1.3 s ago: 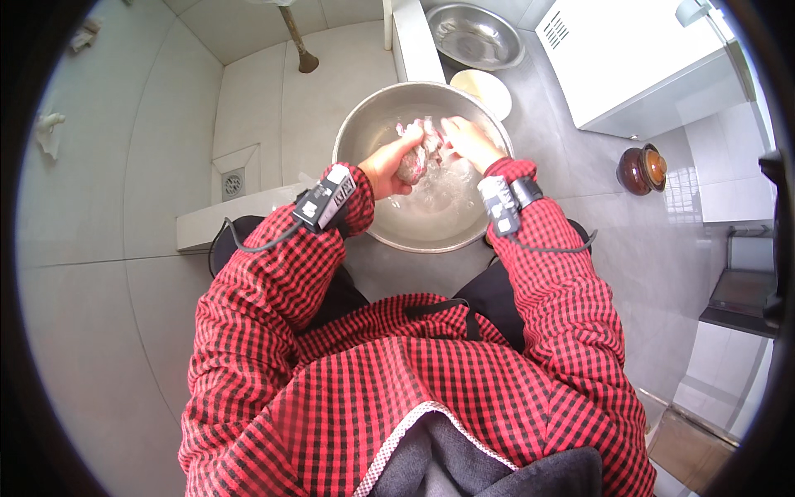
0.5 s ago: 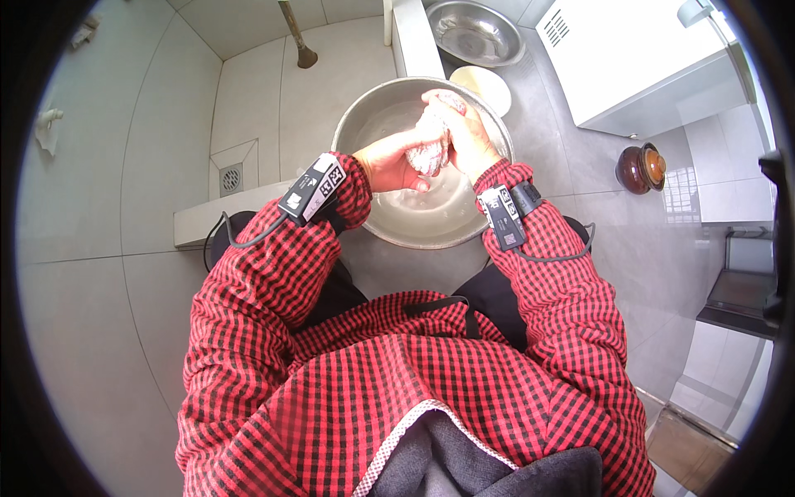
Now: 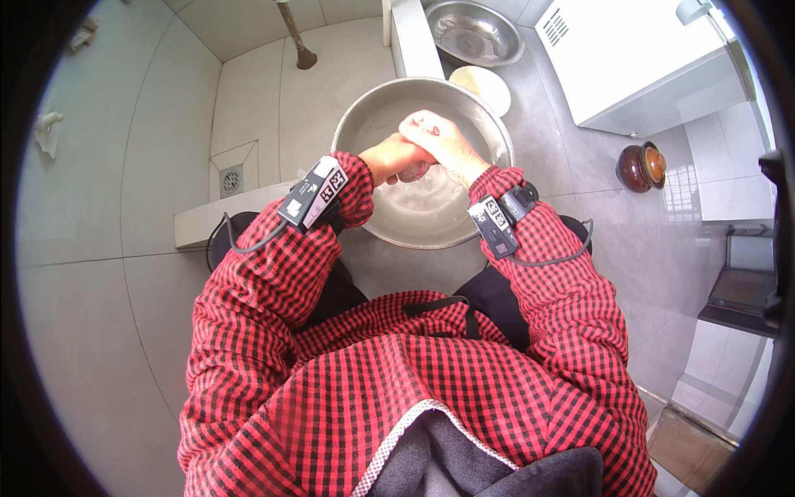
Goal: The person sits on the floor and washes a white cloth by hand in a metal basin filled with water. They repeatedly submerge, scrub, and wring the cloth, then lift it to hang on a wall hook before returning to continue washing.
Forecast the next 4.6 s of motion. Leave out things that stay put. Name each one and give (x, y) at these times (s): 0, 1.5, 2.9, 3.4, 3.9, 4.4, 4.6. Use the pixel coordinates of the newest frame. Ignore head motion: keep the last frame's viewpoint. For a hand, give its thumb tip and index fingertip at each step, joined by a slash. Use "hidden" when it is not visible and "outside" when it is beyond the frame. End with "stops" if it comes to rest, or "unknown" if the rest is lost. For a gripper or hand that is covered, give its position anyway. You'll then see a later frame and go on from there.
white and pink cloth: (414, 170) hidden (394, 117) (408, 145) (408, 143) hidden hidden
left hand: (440, 155)/(428, 163) (440, 102)/(426, 111) (390, 109)/(401, 120) (403, 121)/(420, 132) (411, 101)/(418, 113) (459, 107)/(444, 116) (459, 126)/(446, 130)
right hand: (408, 124)/(406, 127) (441, 103)/(436, 96) (435, 110)/(436, 107) (405, 121)/(406, 120) (413, 111)/(408, 97) (446, 98)/(429, 98) (438, 111)/(421, 111)

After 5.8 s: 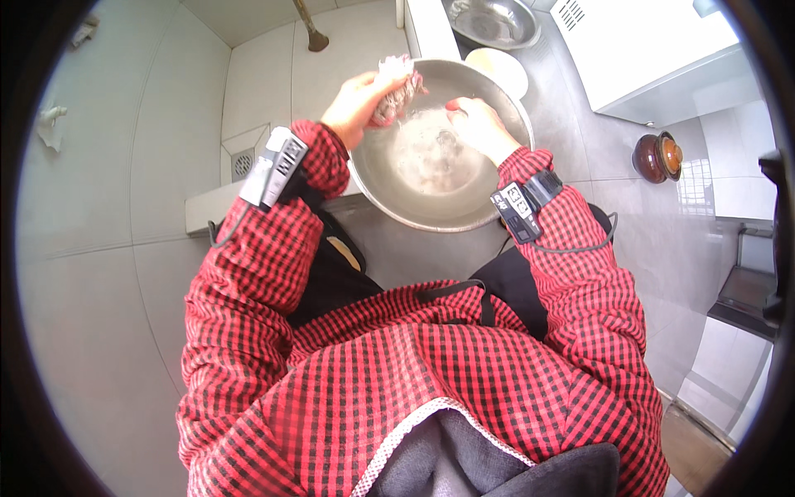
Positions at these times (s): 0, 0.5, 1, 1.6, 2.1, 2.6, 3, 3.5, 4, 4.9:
white and pink cloth: (395, 91) (418, 95) (475, 107) (346, 143) (370, 196) (343, 141) (335, 139) (349, 157) (373, 111) (377, 92)
large deep steel basin: (440, 145) (440, 145) (440, 145) (440, 145) (443, 142) (406, 98) (398, 84) (413, 100) (307, 11) (245, 65)
left hand: (405, 74)/(412, 81) (388, 68)/(410, 66) (480, 139)/(500, 111) (354, 110)/(355, 113) (381, 183)/(385, 180) (337, 108)/(343, 114) (325, 102)/(331, 110) (342, 124)/(351, 129) (352, 80)/(370, 86) (348, 64)/(372, 71)
right hand: (440, 107)/(448, 97) (449, 81)/(434, 73) (452, 88)/(429, 88) (515, 112)/(525, 91) (525, 150)/(531, 123) (497, 74)/(496, 66) (495, 44)/(495, 26) (502, 33)/(498, 30) outside (217, 94)/(154, 90)

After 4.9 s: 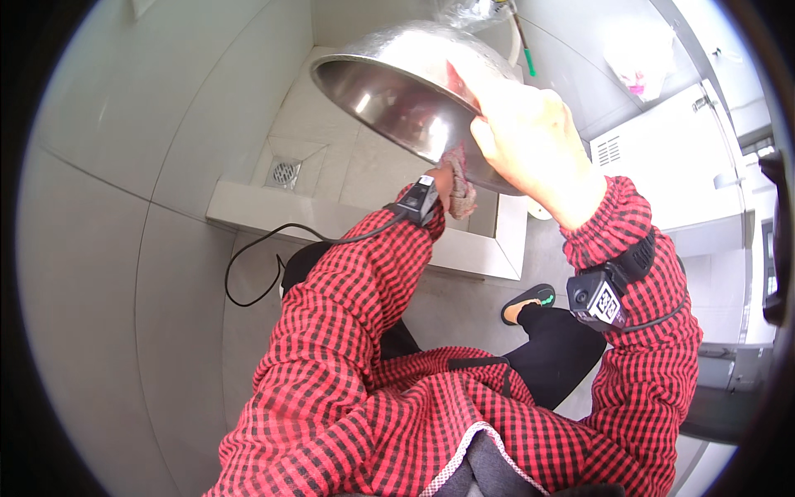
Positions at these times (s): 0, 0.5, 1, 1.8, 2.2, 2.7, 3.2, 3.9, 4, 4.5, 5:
white and pink cloth: (460, 186) (414, 172) (419, 185) (459, 174) (476, 161) (460, 150) (475, 163) (459, 168) (466, 164) (467, 165) (477, 195)
large deep steel basin: (420, 99) (521, 128) (580, 136) (536, 141) stops
left hand: (452, 152)/(462, 168) (403, 141)/(412, 147) (399, 154)/(422, 160) (437, 141)/(458, 143) (455, 131)/(473, 131) (453, 129)/(452, 120) (449, 140)/(458, 139) (448, 140)/(468, 145) (452, 141)/(472, 143) (479, 166)/(475, 170) (480, 177)/(491, 196)
right hand: (490, 112)/(456, 57) (574, 168)/(566, 165) (581, 162)/(572, 164) (561, 145)/(558, 148) (509, 159)/(488, 149) (494, 163)/(490, 151) (499, 159)/(503, 154) (469, 197)/(475, 188) (477, 191)/(484, 181) (506, 157)/(505, 147) (489, 165)/(476, 144)

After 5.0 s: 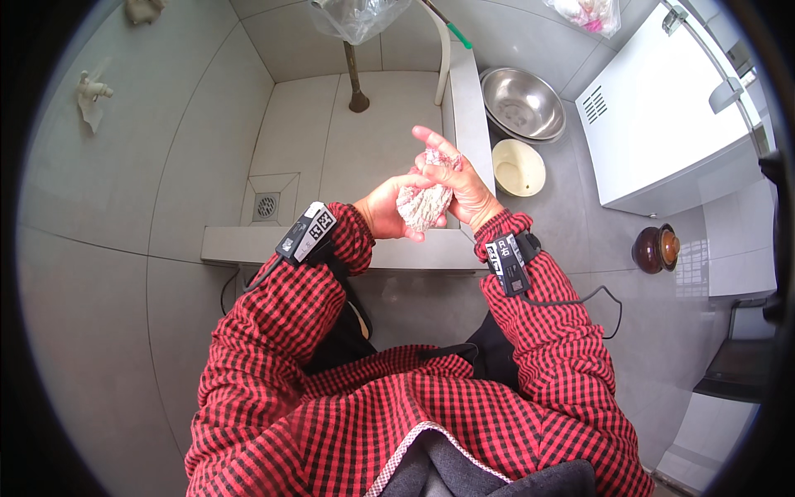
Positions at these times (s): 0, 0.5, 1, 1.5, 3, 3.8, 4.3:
white and pink cloth: (426, 194) (432, 191) (421, 210) (397, 178) (399, 203) (381, 179) (369, 163)
left hand: (427, 172)/(447, 191) (449, 189)/(451, 188) (434, 167)/(461, 178) (393, 141)/(412, 151) (397, 183)/(404, 197) (420, 150)/(413, 151) (368, 172)/(391, 188)
right hand: (428, 159)/(417, 133) (433, 152)/(422, 148) (419, 190)/(399, 173) (388, 165)/(374, 148) (402, 179)/(402, 165) (353, 161)/(346, 159) (358, 173)/(355, 179)

